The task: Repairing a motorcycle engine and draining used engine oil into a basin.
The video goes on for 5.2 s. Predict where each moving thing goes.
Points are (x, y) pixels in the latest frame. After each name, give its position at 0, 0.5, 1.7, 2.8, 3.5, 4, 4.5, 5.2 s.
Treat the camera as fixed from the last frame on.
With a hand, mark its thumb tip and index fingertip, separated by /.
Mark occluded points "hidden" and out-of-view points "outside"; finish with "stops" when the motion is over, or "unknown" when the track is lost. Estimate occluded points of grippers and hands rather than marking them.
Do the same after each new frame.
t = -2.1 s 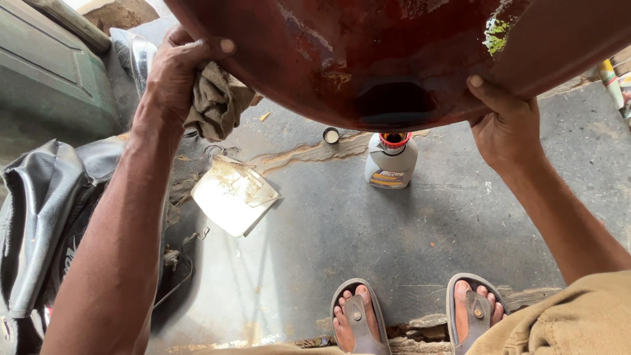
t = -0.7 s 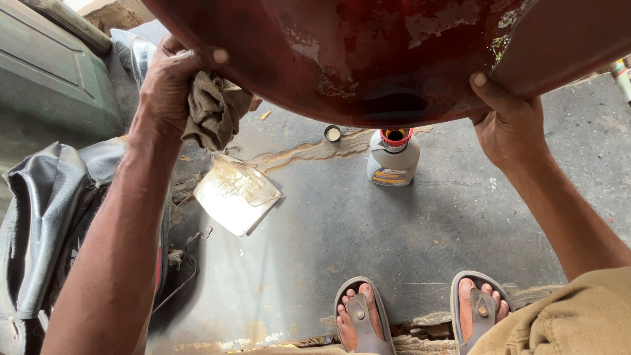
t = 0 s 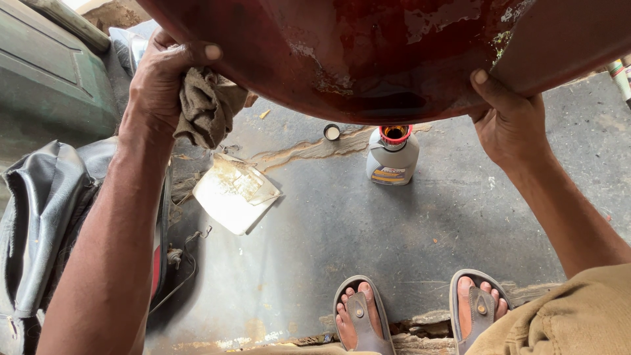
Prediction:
reddish-brown plastic basin: (389, 39) (376, 16) outside outside outside outside stops
crumpled beige rag: (209, 108) (212, 106) (213, 104) (209, 106) (212, 101) (209, 98) (208, 94) (207, 83)
left hand: (213, 53)/(210, 24) (211, 58)/(217, 41) (221, 53)/(220, 35) (216, 51)/(216, 29) (219, 52)/(221, 30) (217, 44)/(216, 20) (213, 40)/(215, 13) (218, 25)/(210, 10)
right hand: (476, 76)/(485, 44) (477, 79)/(488, 42) (475, 73)/(481, 43) (472, 76)/(476, 52) (476, 72)/(478, 44) (480, 67)/(483, 34) (479, 64)/(484, 32) (485, 61)/(487, 32)

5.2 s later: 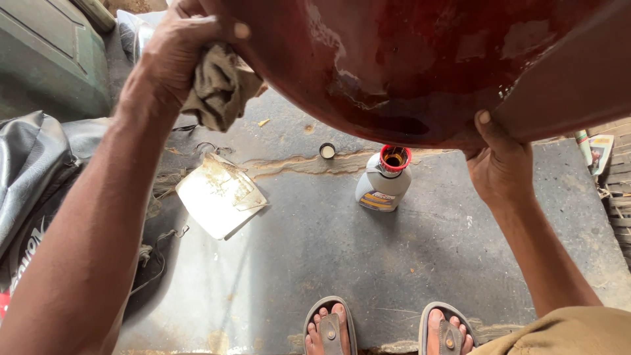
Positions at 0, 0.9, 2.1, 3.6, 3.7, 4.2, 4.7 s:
reddish-brown plastic basin: (419, 47) (416, 42) (455, 50) (514, 168) stops
crumpled beige rag: (220, 89) (255, 91) (295, 111) (331, 205) (331, 208) (330, 212) (328, 214)
red-rimmed makeshift funnel: (394, 158) (394, 158) (394, 158) (394, 158) (394, 158) (386, 171) (391, 167)
left hand: (242, 37)/(237, 22) (268, 42)/(274, 30) (317, 63)/(311, 57) (385, 208)/(395, 160) (386, 209)/(395, 161) (383, 208)/(391, 163) (380, 211)/(389, 161)
right hand: (479, 115)/(482, 91) (464, 109)/(456, 102) (502, 113)/(489, 115) (437, 175)/(419, 132) (429, 177)/(396, 119) (396, 184)/(369, 155) (407, 182)/(380, 150)

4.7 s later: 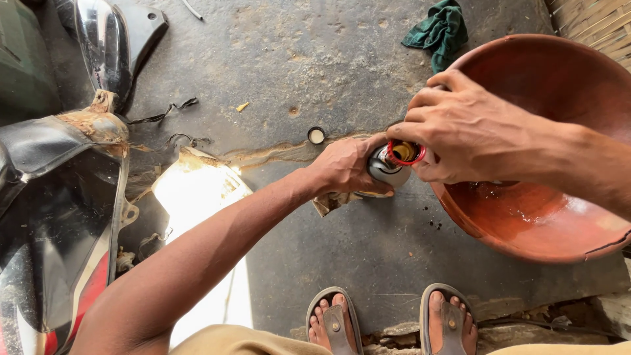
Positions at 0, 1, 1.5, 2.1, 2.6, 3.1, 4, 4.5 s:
crumpled beige rag: (332, 202) (328, 195) (266, 150) (305, 177) (311, 178) (327, 199) (291, 203) (302, 200)
red-rimmed makeshift funnel: (404, 152) (425, 122) (434, 141) (459, 158) (468, 160) (523, 217) (571, 294) (550, 278)
small black bottle cap: (315, 135) (315, 135) (321, 136) (334, 136) (366, 123) (397, 147) (360, 159) (375, 154)
left hand: (389, 196)/(395, 141) (385, 195)/(393, 135) (313, 155)/(310, 131) (334, 146)/(325, 126) (363, 140)/(365, 115) (382, 167)/(380, 135) (344, 176)/(344, 148) (362, 171)/(364, 138)
right hand: (423, 167)/(391, 132) (439, 146)/(415, 99) (449, 167)/(424, 119) (474, 184)/(452, 134) (484, 185)/(497, 142) (557, 235)/(537, 217) (564, 303)/(563, 294) (535, 293)/(580, 297)

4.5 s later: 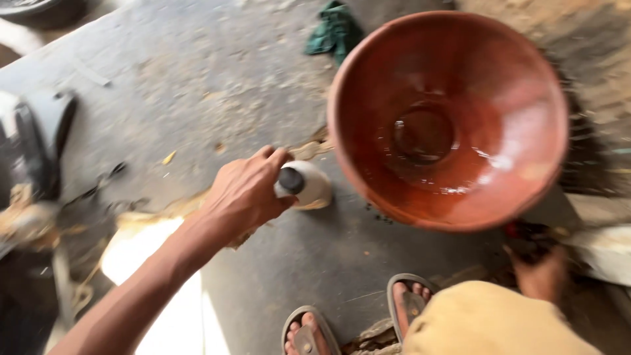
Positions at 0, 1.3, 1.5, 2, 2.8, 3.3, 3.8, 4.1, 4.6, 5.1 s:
crumpled beige rag: (240, 240) (269, 226) (269, 227) (269, 232) (275, 234) (262, 231) hidden hidden hidden (288, 296)
grey plastic oil bottle: (308, 187) (306, 188) (307, 188) (300, 188) (309, 185) (298, 177) (324, 228) (385, 278) outside outside
small black bottle cap: (290, 180) (234, 204) (232, 207) (255, 195) (259, 194) (252, 182) (325, 230) (417, 273) outside hidden
left hand: (290, 195)/(285, 164) (315, 208)/(311, 156) (314, 207)/(309, 154) (316, 207)/(307, 163) (317, 205)/(304, 171) (311, 200)/(300, 153) (323, 256)/(326, 195) (379, 312)/(392, 237) (364, 297)/(378, 256) (323, 295)/(351, 266)
right hand: (509, 250)/(549, 242) (293, 191)/(311, 157) (297, 193)/(301, 155) (291, 189)/(291, 151) (294, 201)/(283, 152) (280, 198)/(284, 158) (331, 265)/(346, 203) (388, 311)/(404, 260) outside outside

